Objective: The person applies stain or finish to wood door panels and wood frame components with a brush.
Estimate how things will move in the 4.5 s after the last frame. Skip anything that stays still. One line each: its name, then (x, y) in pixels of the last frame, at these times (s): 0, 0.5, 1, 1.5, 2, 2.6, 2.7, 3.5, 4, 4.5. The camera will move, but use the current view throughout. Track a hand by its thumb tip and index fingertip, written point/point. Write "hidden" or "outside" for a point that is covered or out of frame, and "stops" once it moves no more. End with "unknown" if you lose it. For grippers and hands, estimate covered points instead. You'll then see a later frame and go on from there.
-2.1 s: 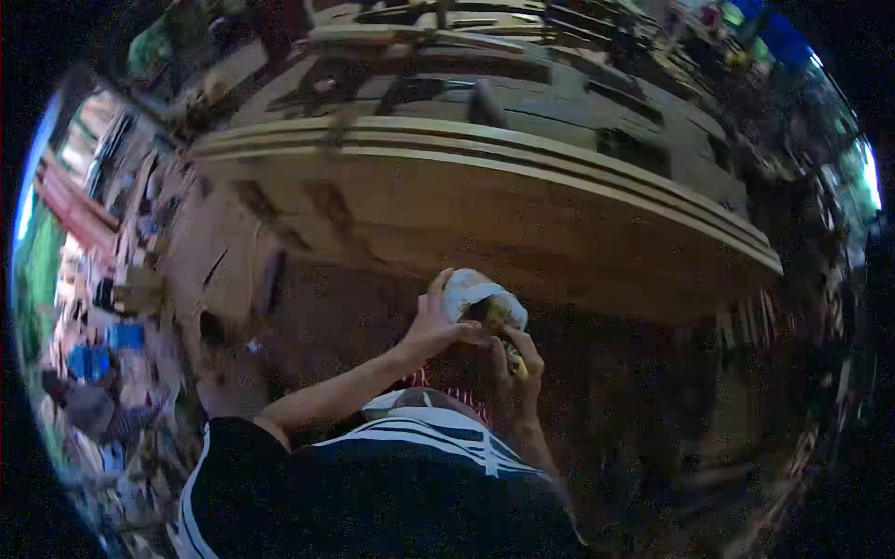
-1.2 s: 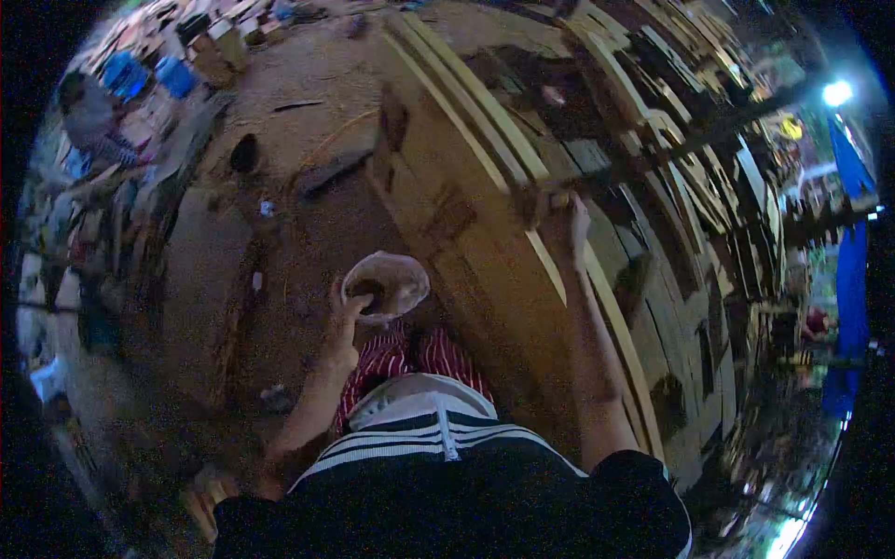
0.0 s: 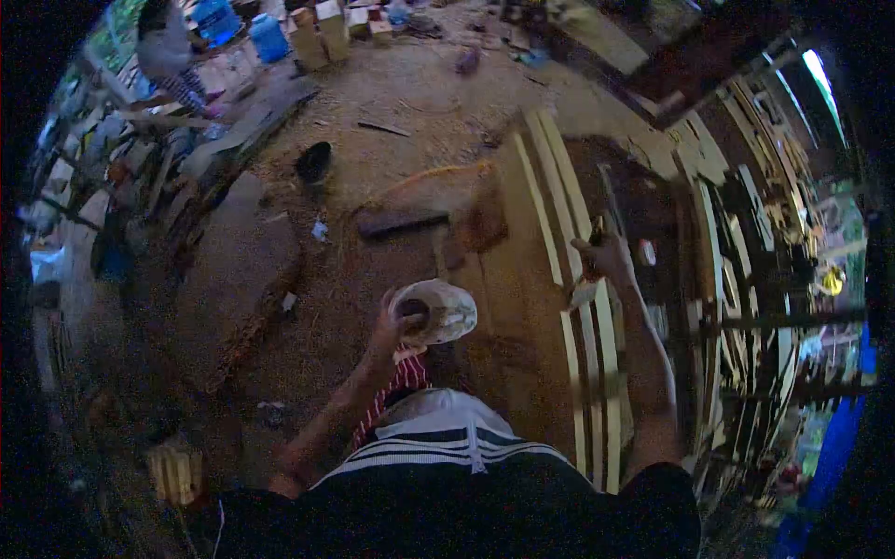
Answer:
white plastic stain container: (434, 312) (123, 462) (251, 337) (450, 278) (439, 258) (473, 327) (479, 340) (533, 451) (559, 482) (559, 469)
paintbrush with yellow handle: (590, 266) (582, 147) (599, 230) (564, 184) (585, 169) (573, 390) (575, 403) (564, 527) outside (600, 531)
left hand: (414, 311)/(400, 291) (118, 463)/(115, 463) (232, 320)/(226, 304) (422, 275)/(417, 266) (411, 252)/(412, 247) unknown
right hand: (572, 247)/(585, 259) (525, 126)/(541, 133) (595, 224)/(589, 243) (550, 156)/(569, 159) (601, 164)/(593, 175) (587, 413)/(587, 400) (588, 413)/(594, 407) (565, 527)/(567, 525) outside (605, 525)/(606, 522)

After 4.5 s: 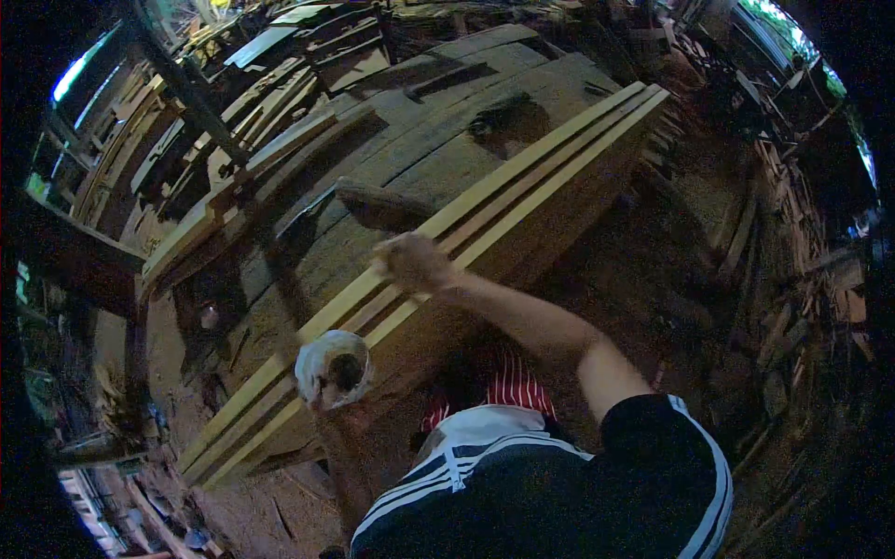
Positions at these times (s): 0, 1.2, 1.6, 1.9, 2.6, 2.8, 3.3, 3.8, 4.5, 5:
white plastic stain container: (334, 369) (485, 273) (481, 263) (482, 266) (566, 194) (591, 174) (591, 161) (575, 183) (583, 185) (633, 141)
paintbrush with yellow handle: (390, 261) (545, 164) (534, 195) (595, 150) (614, 130) (645, 106) (615, 130) (632, 97) (563, 129) (648, 88)
left hand: (314, 392)/(323, 368) (486, 280)/(464, 273) (476, 277)/(461, 268) (472, 284)/(463, 272) (563, 200)/(549, 195) (594, 173)/(578, 178) (592, 158)/(578, 161) (582, 184)/(563, 190) (587, 183)/(565, 188) (637, 139)/(622, 143)
right hand: (374, 270)/(379, 259) (540, 161)/(539, 163) (529, 197)/(522, 192) (586, 143)/(588, 144) (613, 125)/(610, 123) (646, 103)/(646, 99) (613, 129)/(610, 131) (631, 96)/(633, 95) (561, 128)/(557, 132) (645, 84)/(642, 86)

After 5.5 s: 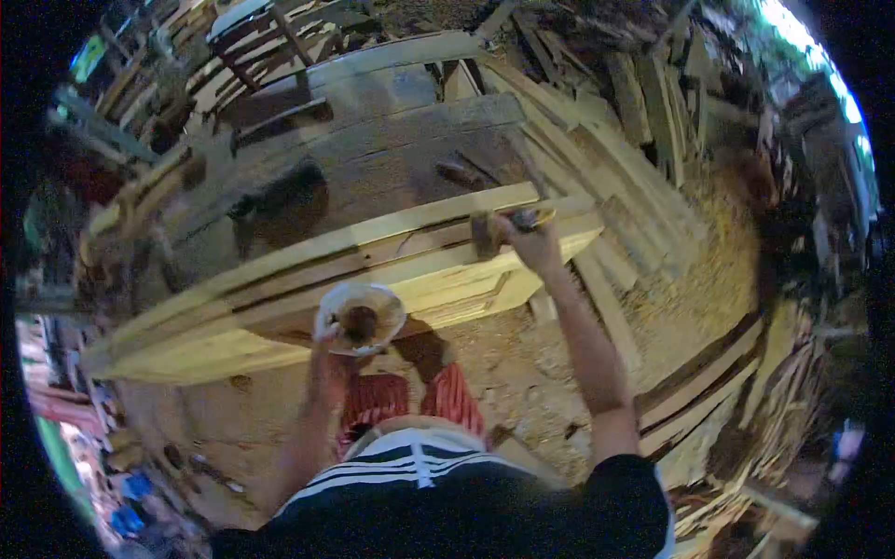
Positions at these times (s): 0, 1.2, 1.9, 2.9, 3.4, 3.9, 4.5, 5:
white plastic stain container: (359, 317) (325, 442) (371, 456) (439, 415) (433, 427) (447, 415) (453, 401) (456, 393)
paintbrush with yellow handle: (503, 228) (341, 456) (392, 469) (572, 289) (460, 283) (579, 259) (464, 302) (599, 261)
left hand: (334, 328)/(352, 310) (329, 462)/(313, 447) (386, 471)/(343, 457) (432, 436)/(396, 413) (427, 446)/(395, 428) (440, 436)/(405, 419) (448, 423)/(412, 409) (452, 412)/(418, 389)
right hand: (510, 220)/(520, 216) (340, 462)/(332, 456) (400, 486)/(392, 470) (567, 315)/(569, 304) (463, 314)/(471, 293) (569, 285)/(565, 270) (478, 325)/(473, 322) (586, 282)/(592, 268)

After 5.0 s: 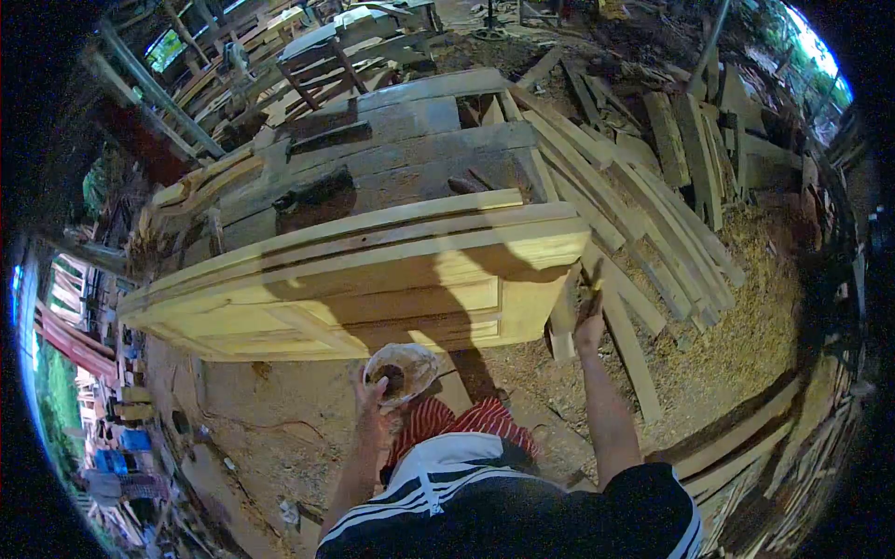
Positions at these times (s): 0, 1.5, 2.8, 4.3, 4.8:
white plastic stain container: (400, 373) (325, 347) (334, 344) (352, 344) (354, 351)
paintbrush with yellow handle: (597, 285) (490, 271) (428, 284) (485, 277) (518, 285)
left hand: (386, 384)/(370, 364) (305, 352)/(303, 334) (314, 350)/(313, 334) (331, 352)/(325, 334) (333, 359)/(325, 343)
right hand: (581, 306)/(590, 293) (473, 294)/(496, 280) (416, 317)/(431, 296) (491, 303)/(491, 281) (502, 304)/(516, 289)

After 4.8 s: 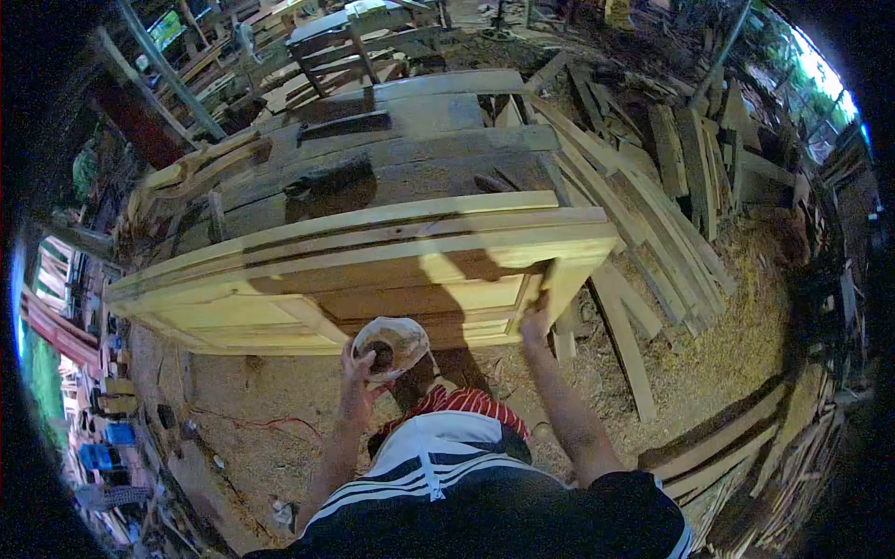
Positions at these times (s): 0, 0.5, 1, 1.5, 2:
white plastic stain container: (390, 348) (367, 352) (325, 345) (294, 360) (299, 350)
paintbrush with yellow handle: (541, 285) (512, 275) (531, 265) (323, 297) (565, 284)
left hand: (371, 357)/(356, 340) (347, 363)/(338, 346) (304, 357)/(307, 341) (276, 370)/(279, 358) (279, 358)/(283, 348)
right hand: (526, 303)/(539, 288) (518, 303)/(521, 283) (511, 283)/(534, 273) (331, 323)/(332, 302) (552, 306)/(570, 294)

